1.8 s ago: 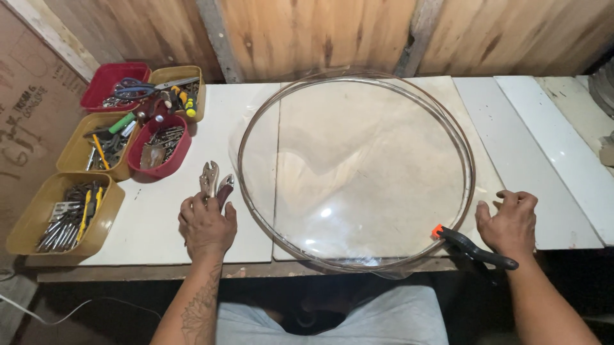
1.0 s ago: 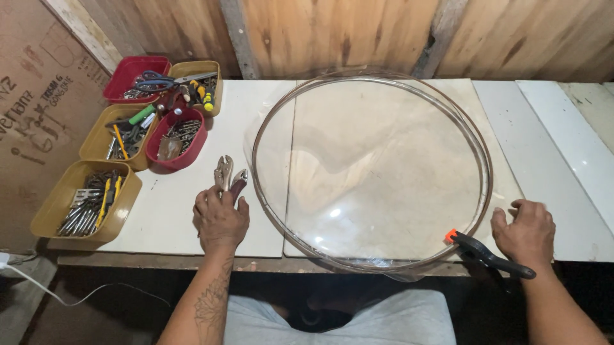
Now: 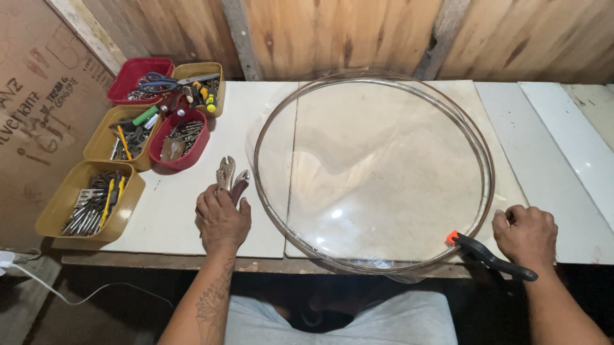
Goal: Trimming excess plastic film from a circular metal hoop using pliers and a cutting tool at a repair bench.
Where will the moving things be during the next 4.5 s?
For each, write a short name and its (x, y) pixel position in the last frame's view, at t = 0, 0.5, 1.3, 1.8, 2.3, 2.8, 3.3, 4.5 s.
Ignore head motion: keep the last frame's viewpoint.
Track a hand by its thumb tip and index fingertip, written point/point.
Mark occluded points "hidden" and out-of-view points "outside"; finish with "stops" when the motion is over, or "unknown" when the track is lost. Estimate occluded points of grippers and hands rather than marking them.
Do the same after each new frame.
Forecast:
silver locking pliers: (225, 175) (225, 175) (225, 175) (225, 175) (232, 190) (230, 194) (219, 196) (220, 202)
left hand: (244, 201)/(226, 194) (245, 200)/(227, 189) (245, 201)/(229, 197) (240, 206)/(232, 193) (240, 211)/(229, 211) (212, 215)/(212, 204) (220, 219)/(211, 216) (191, 170)/(178, 155)
right hand: (501, 212)/(510, 212) (501, 211)/(513, 211) (503, 211)/(512, 216) (512, 299)/(506, 307) (355, 272)/(349, 285) (352, 280)/(350, 276) (351, 281)/(354, 267) unknown

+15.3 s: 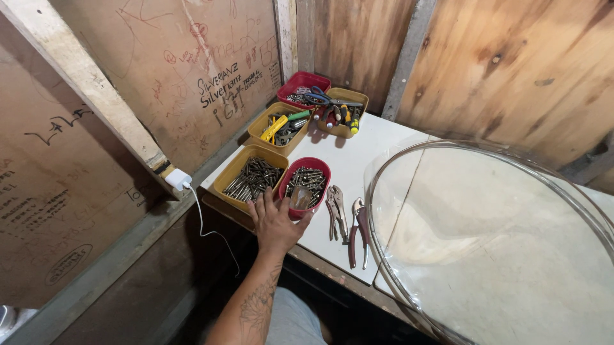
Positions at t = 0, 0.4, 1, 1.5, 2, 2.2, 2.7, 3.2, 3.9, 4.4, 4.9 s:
silver locking pliers: (337, 211) (337, 211) (337, 211) (341, 204) (339, 213) (341, 213) (335, 215) (315, 242) (359, 241) (417, 343) outside
metal hoop with clear plastic film: (499, 247) (499, 247) (499, 247) (499, 247) (499, 247) (499, 254) (502, 254) (508, 254) (509, 252) (509, 251) (516, 252)
red oval tub of bolts: (304, 187) (298, 176) stops
left hand: (307, 213)/(287, 200) (297, 202)/(278, 187) (289, 212)/(271, 182) (345, 231)/(335, 220) (319, 234)/(319, 225) (325, 233)/(326, 222) (339, 223)/(321, 230) (315, 263)/(318, 263) (358, 279)/(370, 239) outside/(425, 329) outside/(425, 333)

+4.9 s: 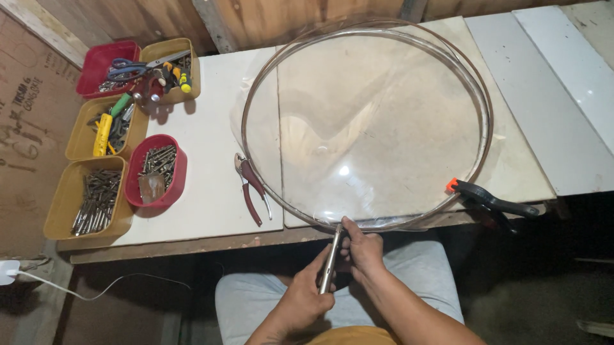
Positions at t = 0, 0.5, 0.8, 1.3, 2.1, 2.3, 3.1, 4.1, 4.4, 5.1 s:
silver locking pliers: (331, 259) (333, 258) (334, 257) (333, 256) (332, 254) (328, 249) (322, 242) (313, 226) (313, 224) (311, 220)
maroon-handled pliers: (250, 186) (250, 186) (250, 186) (250, 186) (250, 186) (250, 186) (242, 186) (278, 230) stops
metal hoop with clear plastic film: (366, 127) (366, 129) (367, 128) (366, 128) (366, 128) (363, 130) (356, 126) (352, 114) (356, 121) (360, 122)
left hand: (330, 297)/(334, 243) (333, 293)/(340, 282) (336, 292)/(343, 283) (333, 291)/(341, 283) (335, 274)/(332, 284) (333, 265)/(329, 277) (246, 215)/(231, 202) (272, 259)/(291, 222) (272, 254)/(293, 232) (275, 244)/(284, 239)
right hand: (344, 217)/(346, 237) (344, 218)/(344, 234) (343, 218)/(345, 238) (341, 219)/(344, 239) (324, 320)/(326, 279) (315, 308)/(305, 291) (297, 296)/(302, 296) (267, 298)/(282, 295) (267, 298)/(277, 293) (268, 287)/(272, 288)

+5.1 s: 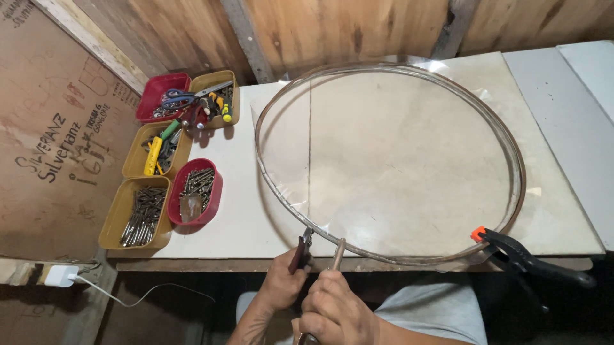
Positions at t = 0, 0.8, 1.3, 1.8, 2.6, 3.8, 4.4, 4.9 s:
maroon-handled pliers: (301, 252) (299, 249) (298, 249) (314, 257) (305, 259) (310, 264) (300, 261) (288, 261)
metal hoop with clear plastic film: (390, 164) (392, 165) (392, 164) (391, 165) (388, 164) (387, 165) (393, 158) (401, 156)
left hand: (301, 270)/(310, 266) (297, 270)/(314, 252) (295, 270)/(307, 266) (309, 273)/(326, 255) (300, 275)/(309, 273) (303, 284)/(312, 277) (295, 285)/(296, 284) (285, 285)/(283, 282)

